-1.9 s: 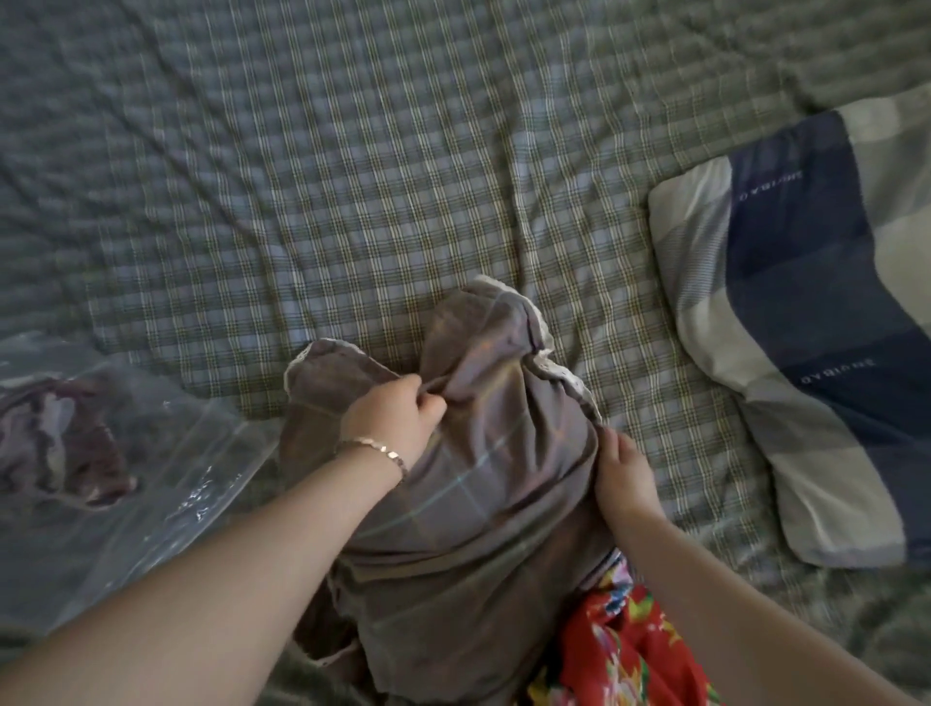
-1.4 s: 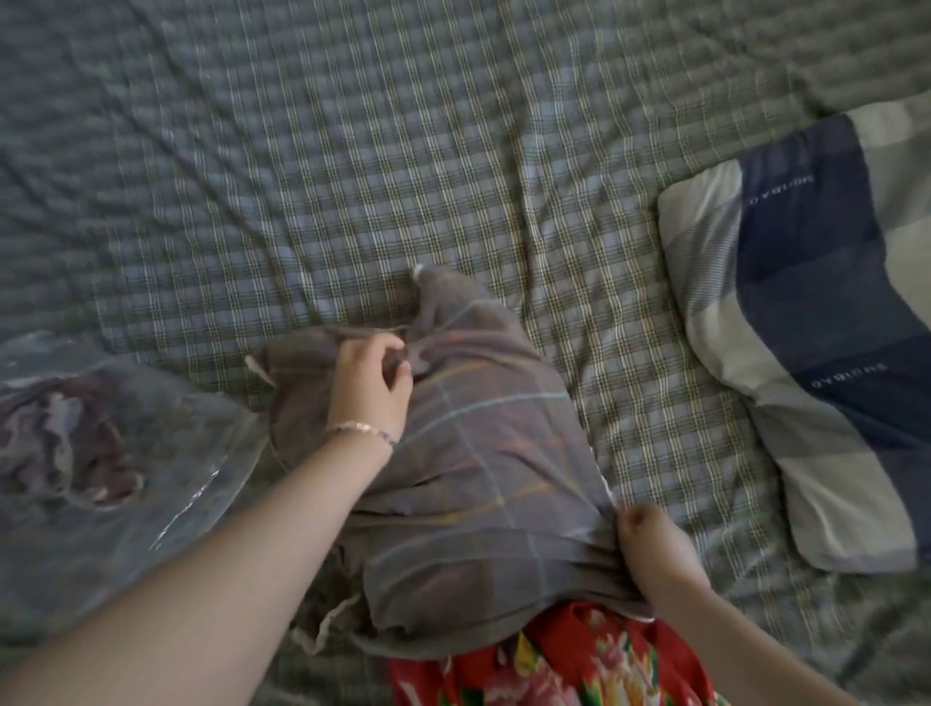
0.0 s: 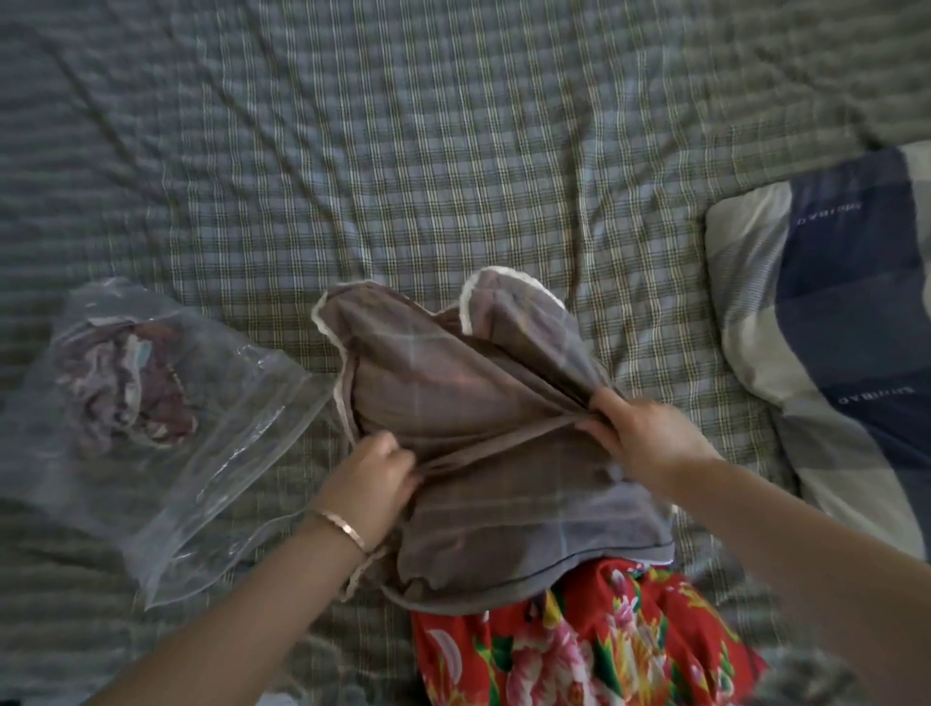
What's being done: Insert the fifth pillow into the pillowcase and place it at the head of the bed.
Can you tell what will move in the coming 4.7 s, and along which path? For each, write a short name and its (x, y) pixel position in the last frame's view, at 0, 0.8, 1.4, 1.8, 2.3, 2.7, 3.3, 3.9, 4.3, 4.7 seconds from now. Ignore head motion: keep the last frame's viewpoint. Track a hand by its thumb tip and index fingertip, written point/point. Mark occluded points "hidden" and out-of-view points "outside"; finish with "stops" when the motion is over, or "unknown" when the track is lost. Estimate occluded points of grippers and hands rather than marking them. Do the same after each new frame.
brown plaid pillowcase: (492, 448) (487, 443) (482, 400) (517, 390) (487, 390) (474, 445) (471, 416) (420, 385) (511, 321) (482, 315)
red floral pillow: (575, 640) (595, 605) (585, 577) (564, 586) (534, 632) (626, 646) (539, 652) outside (702, 584) (617, 505)
left hand: (423, 473)/(406, 476) (465, 323)/(449, 312) (338, 277)/(322, 285) (435, 337)/(442, 315) (400, 527)/(416, 527) (413, 692)/(415, 696) (367, 401)/(342, 410) (573, 307)/(518, 259) (458, 369)/(440, 358) (452, 365)/(432, 364)
right hand: (561, 417)/(587, 409) (601, 460)/(591, 445) (651, 457)/(644, 498) (673, 463)/(688, 454) (443, 524)/(440, 523) (470, 703)/(492, 690) (429, 629)/(461, 563) (717, 654)/(643, 594) (758, 337)/(741, 322) (538, 315)/(532, 302)

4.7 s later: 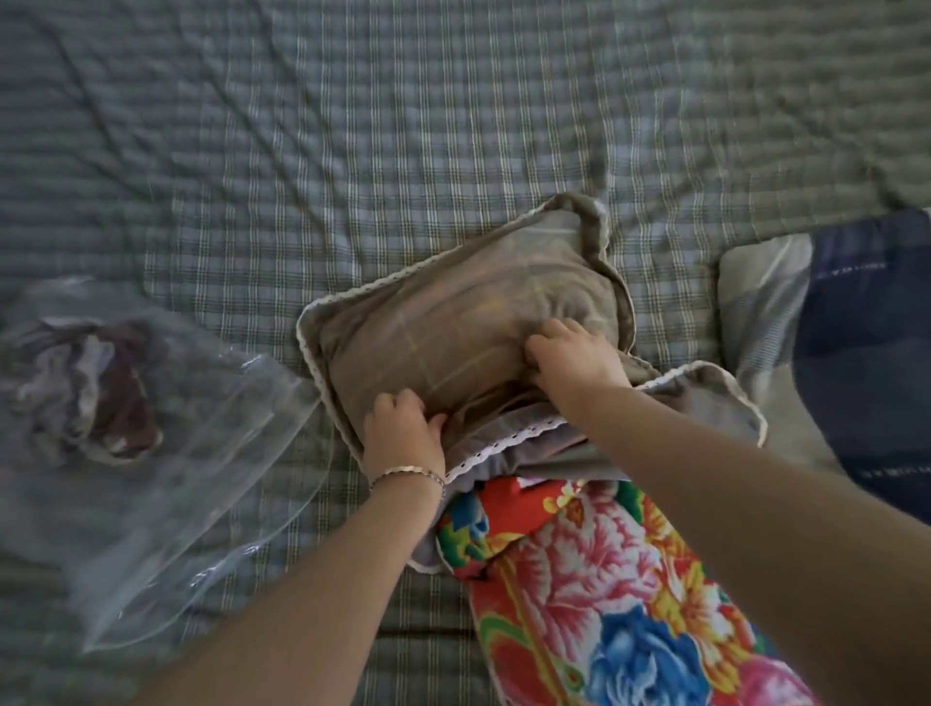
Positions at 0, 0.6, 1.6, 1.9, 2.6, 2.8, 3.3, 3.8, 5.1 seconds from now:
brown plaid pillowcase: (473, 349) (483, 364) (557, 495) (586, 519) (576, 475) (542, 484) (380, 319) (410, 333) (419, 389)
red floral pillow: (596, 597) (596, 597) outside outside outside outside (448, 677) (472, 632) (470, 680)
left hand: (436, 401)/(414, 399) (488, 489)/(469, 495) outside outside (433, 447)/(419, 458) (407, 390)/(394, 402) (497, 383)/(507, 377) (424, 503)/(415, 481) (352, 657)/(341, 703)
right hand: (533, 354)/(527, 340) (609, 442)/(626, 448) outside/(739, 587) outside (531, 655)/(576, 587) (561, 654)/(572, 582) (740, 599)/(723, 585) (480, 535)/(497, 502) (528, 644)/(598, 630)

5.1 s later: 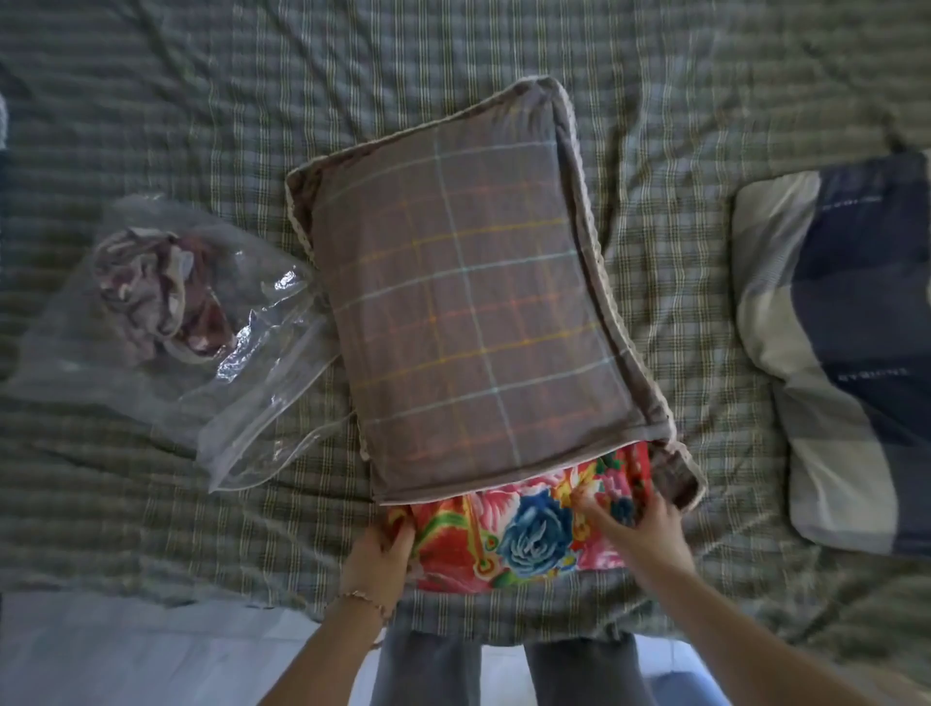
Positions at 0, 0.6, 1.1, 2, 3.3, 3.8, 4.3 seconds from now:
brown plaid pillowcase: (473, 298) (473, 291) (460, 257) (467, 281) (459, 315) (449, 316) (432, 329)
red floral pillow: (516, 527) (542, 508) (560, 473) (570, 477) (517, 482) (495, 483) (464, 496)
left hand: (418, 510)/(408, 545) (467, 453)/(462, 415) (455, 403)/(467, 408) (429, 534)/(453, 499) outside/(410, 672) (331, 639)/(355, 637) (357, 621)/(391, 626)
right hand: (565, 500)/(615, 504) (529, 516)/(561, 482) (553, 415)/(547, 389) (594, 486)/(616, 483) (460, 567)/(435, 510) (373, 563)/(383, 546) (575, 619)/(588, 612)

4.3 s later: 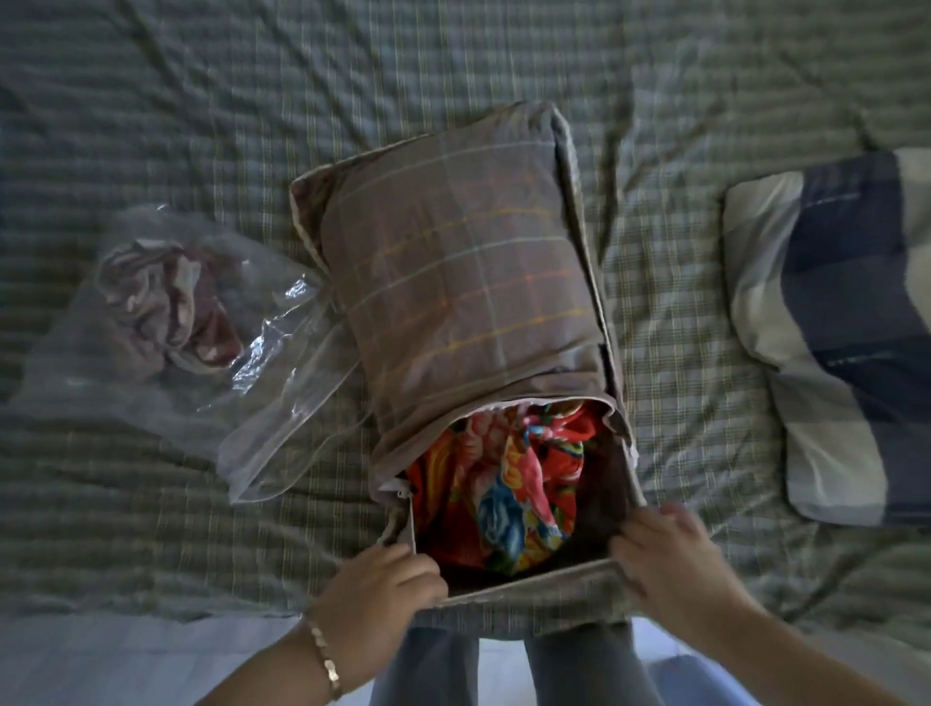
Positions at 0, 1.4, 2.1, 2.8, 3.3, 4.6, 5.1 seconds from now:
brown plaid pillowcase: (465, 320) (524, 321) (522, 335) (495, 336) (482, 345) (527, 372) hidden
red floral pillow: (502, 480) (594, 459) (483, 454) (483, 454) (483, 454) hidden hidden
left hand: (406, 601)/(440, 605) (704, 502)/(689, 515) (433, 480)/(427, 478) (402, 487)/(398, 491) (376, 486)/(387, 477) (498, 440)/(479, 429) outside
right hand: (614, 592)/(626, 585) (744, 570)/(743, 567) (614, 429)/(615, 412) (415, 473)/(413, 479) (493, 483)/(482, 485) (631, 413)/(651, 422) unknown

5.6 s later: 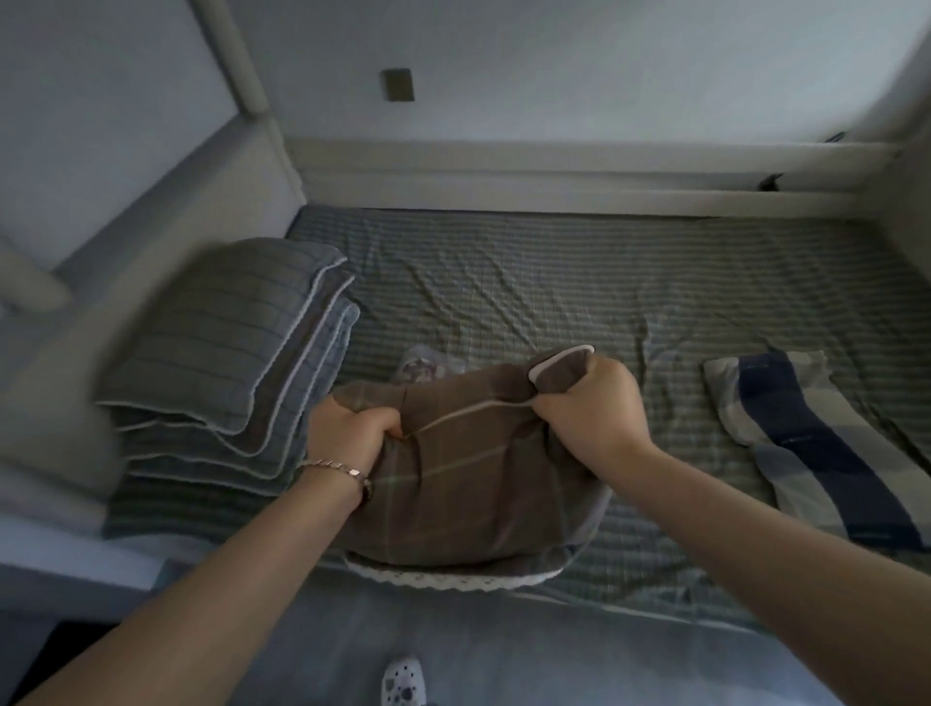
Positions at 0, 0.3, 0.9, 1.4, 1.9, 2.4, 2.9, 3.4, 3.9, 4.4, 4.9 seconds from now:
brown plaid pillowcase: (468, 473) (304, 481) (35, 349) (139, 350) (196, 345) (192, 304) (207, 318) (207, 352) (195, 315) (193, 328) (193, 328)
left hand: (400, 423)/(395, 411) (173, 444)/(163, 435) outside (74, 248)/(81, 246) (140, 285)/(131, 301) (111, 215)/(108, 218) (120, 285)/(118, 301) (85, 324)/(85, 323) (134, 225)/(124, 221) (189, 266)/(195, 245) (166, 315)/(181, 304)
right hand: (537, 397)/(535, 379) (312, 407)/(292, 392) (16, 297)/(33, 289) (118, 223)/(129, 235) (166, 276)/(228, 267) (187, 243)/(207, 254) (157, 285)/(202, 311) (174, 349)/(191, 361) (194, 235)/(213, 228) (190, 265)/(214, 254) (170, 327)/(207, 315)

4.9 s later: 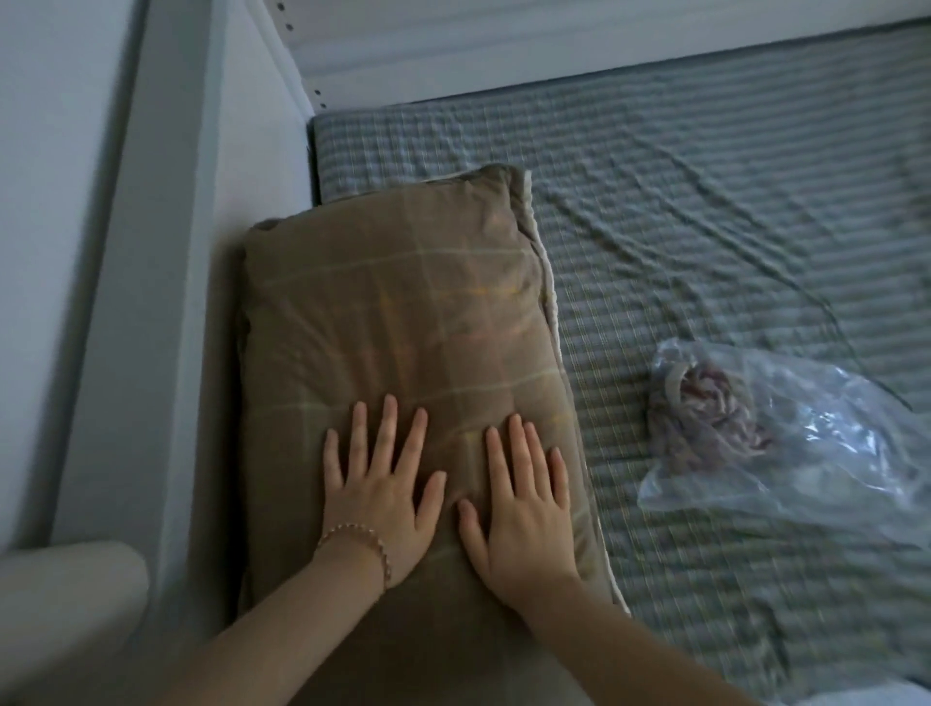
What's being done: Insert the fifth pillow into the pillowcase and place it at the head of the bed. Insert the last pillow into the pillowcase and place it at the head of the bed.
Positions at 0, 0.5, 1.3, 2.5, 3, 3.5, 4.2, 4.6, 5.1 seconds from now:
clear plastic bag: (786, 444) (786, 444) (852, 433) outside outside outside outside stops
pink patterned pillowcase: (706, 413) (706, 413) (706, 413) (783, 510) outside outside outside outside outside
left hand: (437, 474)/(416, 420) (594, 520)/(567, 445) outside outside outside (894, 400)/(802, 387) outside outside outside
right hand: (461, 500)/(494, 438) (694, 577)/(677, 571) outside outside/(896, 533) outside outside outside outside outside

